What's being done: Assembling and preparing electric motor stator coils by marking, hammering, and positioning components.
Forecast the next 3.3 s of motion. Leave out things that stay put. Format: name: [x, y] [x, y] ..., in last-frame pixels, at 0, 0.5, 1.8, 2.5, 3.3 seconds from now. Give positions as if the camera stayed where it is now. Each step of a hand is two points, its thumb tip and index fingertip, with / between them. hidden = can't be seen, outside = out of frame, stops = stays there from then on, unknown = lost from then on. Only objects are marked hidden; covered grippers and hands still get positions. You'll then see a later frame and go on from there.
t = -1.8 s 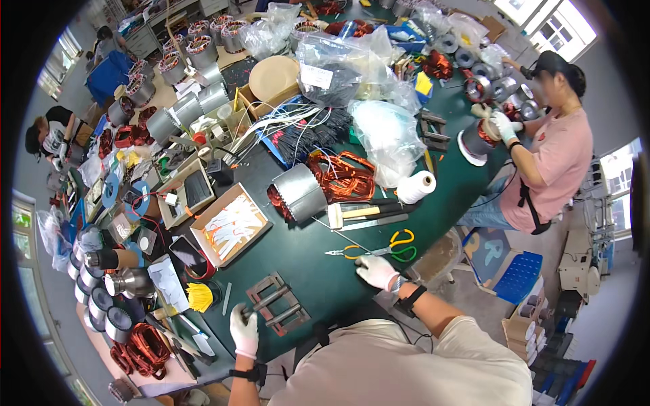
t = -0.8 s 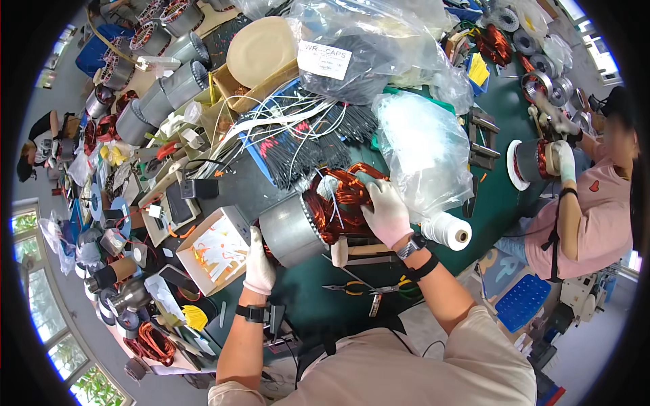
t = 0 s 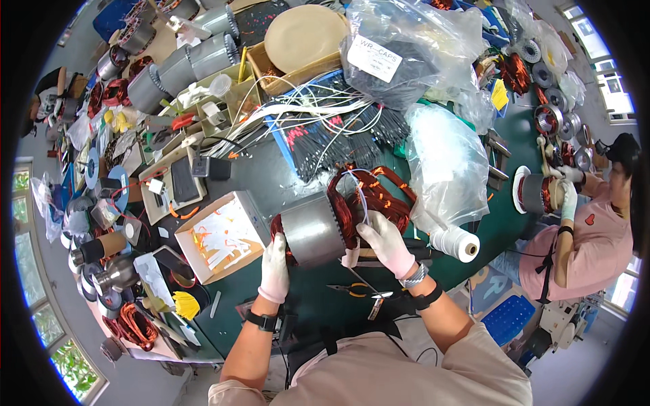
steel motor stator with copper windings: [313, 230] [316, 220] [296, 276] [298, 273] [288, 337]
copper wire coil: [378, 208] [378, 208] [366, 218] [362, 215] [336, 296]
copper wire coil: [378, 195] [378, 195] [357, 199] [359, 201] [334, 276]
copper wire coil: [383, 184] [383, 184] [363, 188] [359, 190] [329, 269]
left hand: [276, 234]/[296, 239] [283, 225]/[289, 230] [267, 284]/[273, 282] [264, 279]/[273, 287] [271, 352]/[273, 335]
right hand: [360, 225]/[360, 220] [344, 212]/[344, 210] [376, 215]/[393, 182] [363, 196]/[374, 186] [374, 269]/[369, 256]

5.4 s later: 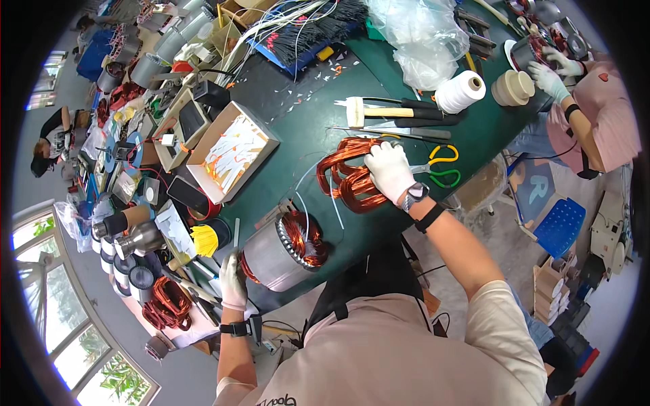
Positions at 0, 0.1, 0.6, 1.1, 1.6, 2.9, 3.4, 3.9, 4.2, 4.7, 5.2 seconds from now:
copper wire coil: [361, 188] [360, 187] [362, 195] [365, 203] [366, 205] [359, 231] [361, 243] [361, 229] [357, 247] [365, 229] [361, 214]
copper wire coil: [350, 173] [351, 171] [360, 175] [359, 175] [359, 175] [360, 184] [357, 173] [357, 173] [354, 173] [352, 177] [308, 137]
copper wire coil: [349, 157] [351, 157] [363, 158] [362, 158] [362, 158] [360, 163] [358, 158] [358, 158] [357, 158] [353, 163] [366, 169]
left hand: [236, 259]/[237, 249] [229, 258]/[237, 249] [223, 266]/[231, 256] [280, 296]/[282, 291] [366, 195]/[372, 201] [355, 230]/[353, 225] [360, 242]/[361, 240] [352, 225]/[355, 230] [358, 240]/[359, 241] [368, 213]/[369, 215] [362, 189]/[362, 192]
right hand: [375, 167]/[373, 163] [378, 175]/[379, 171] [381, 204]/[380, 191] [379, 199]/[377, 188] [388, 214]/[379, 200] [382, 184]/[380, 180] [385, 220]/[375, 210] [430, 253]/[427, 245] [375, 189]/[372, 171] [362, 170]/[361, 162] [337, 132]/[333, 118]

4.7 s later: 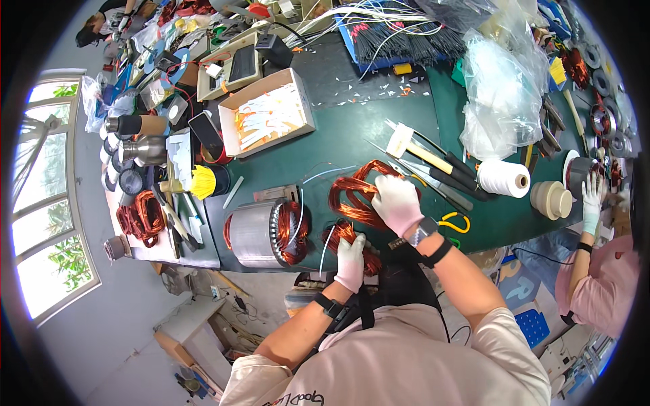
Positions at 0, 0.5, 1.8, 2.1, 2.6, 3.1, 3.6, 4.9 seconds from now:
copper wire coil: [351, 247] [355, 231] [355, 224] stops
copper wire coil: [366, 196] [342, 149] [274, 152] stops
copper wire coil: [374, 183] [382, 195] [373, 189] [343, 133] [349, 134] stops
left hand: [362, 235]/[361, 237] [369, 210]/[367, 212] [260, 270]/[265, 269] [259, 264]/[264, 264] [258, 267]/[261, 266] [263, 269]/[267, 271] [246, 256]/[245, 259] [266, 241]/[265, 230]
right hand: [377, 195]/[381, 188] [372, 162]/[376, 146] [381, 163]/[380, 157] [356, 120]/[351, 106] [339, 273]/[341, 264] [320, 283]/[320, 280] [371, 298]/[371, 295] [370, 293]/[379, 289]

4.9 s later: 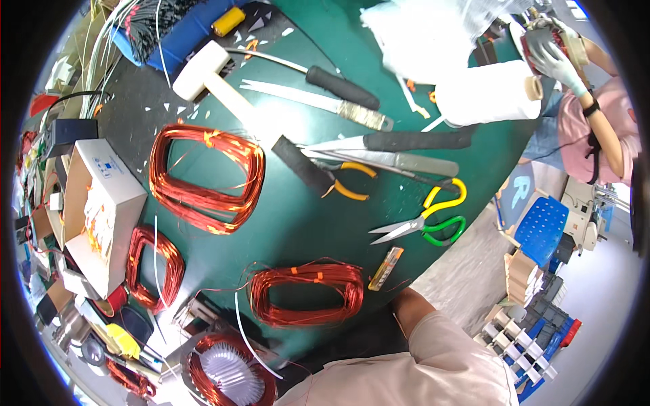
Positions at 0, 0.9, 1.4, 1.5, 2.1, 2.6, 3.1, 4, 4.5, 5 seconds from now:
scissors with yellow and green handles: [429, 219] [429, 219] [429, 219] [429, 219] [429, 177] [458, 179] outside [153, 363] stops
small white paper card: [166, 370] [166, 370] [166, 370] [166, 370] [166, 370] [166, 370] [165, 370] [183, 384] stops
white marker pen with blue band: [144, 355] [144, 355] [144, 355] [144, 355] [144, 355] [144, 355] [144, 355] [144, 355] [152, 346] [162, 359]
left hand: [233, 336]/[223, 326] [224, 354]/[214, 354] [228, 360]/[218, 358] [225, 362]/[217, 361] [228, 371]/[217, 369] [167, 367]/[160, 370] [184, 368]/[171, 369] [204, 372]/[192, 371] stops
right hand: [376, 298]/[382, 287] [408, 260]/[405, 243] [551, 236]/[553, 222] [521, 210]/[522, 193] [452, 157]/[445, 149] [468, 169]/[460, 154] [456, 389]/[457, 379] [168, 369]/[157, 363] [163, 346]/[150, 333] [175, 359]/[174, 350]

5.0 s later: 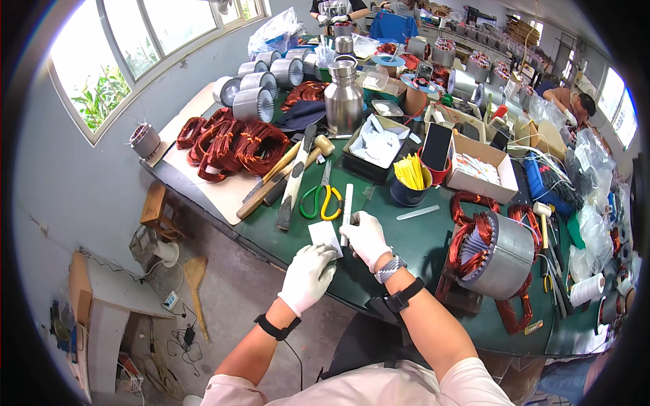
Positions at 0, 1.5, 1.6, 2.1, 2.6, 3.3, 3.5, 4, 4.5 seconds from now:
steel motor stator with copper windings: [496, 254] [496, 254] [496, 254] [496, 254] [496, 254] [471, 249] [477, 251] [489, 251] [489, 258]
copper wire coil: [515, 304] [515, 304] [515, 304] [513, 299] [541, 282] stops
left hand: [335, 271]/[337, 256] [447, 326]/[462, 306] [456, 328]/[477, 310] [474, 324]/[484, 321] [484, 318]/[498, 306] [431, 315]/[438, 291] [438, 318]/[447, 295] [418, 221]/[417, 224] [460, 254]/[452, 252]
right hand: [343, 228]/[347, 228] [498, 348]/[499, 317] [484, 355]/[483, 337] [508, 325]/[523, 305] [549, 299]/[551, 293] [504, 311]/[508, 296] [490, 319]/[493, 302] [485, 309]/[496, 289] [479, 304]/[496, 285]

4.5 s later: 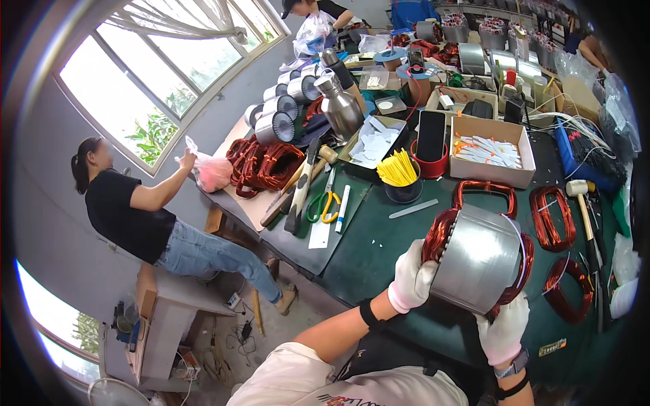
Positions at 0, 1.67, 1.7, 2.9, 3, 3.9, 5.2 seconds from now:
steel motor stator with copper windings: [477, 259] [470, 274] [468, 273] [470, 273] [471, 278] [457, 269] [457, 269]
left hand: [432, 253]/[431, 251] [435, 330]/[439, 313] [433, 332]/[439, 317] [414, 286]/[428, 269] [407, 282]/[419, 266] [375, 276]/[367, 258] [389, 278]/[390, 264]
right hand: [476, 312]/[494, 292] [477, 335]/[495, 299] [479, 335]/[494, 300] [468, 322]/[478, 293] [474, 310]/[487, 282] [596, 311]/[598, 305] [592, 250]/[593, 247]

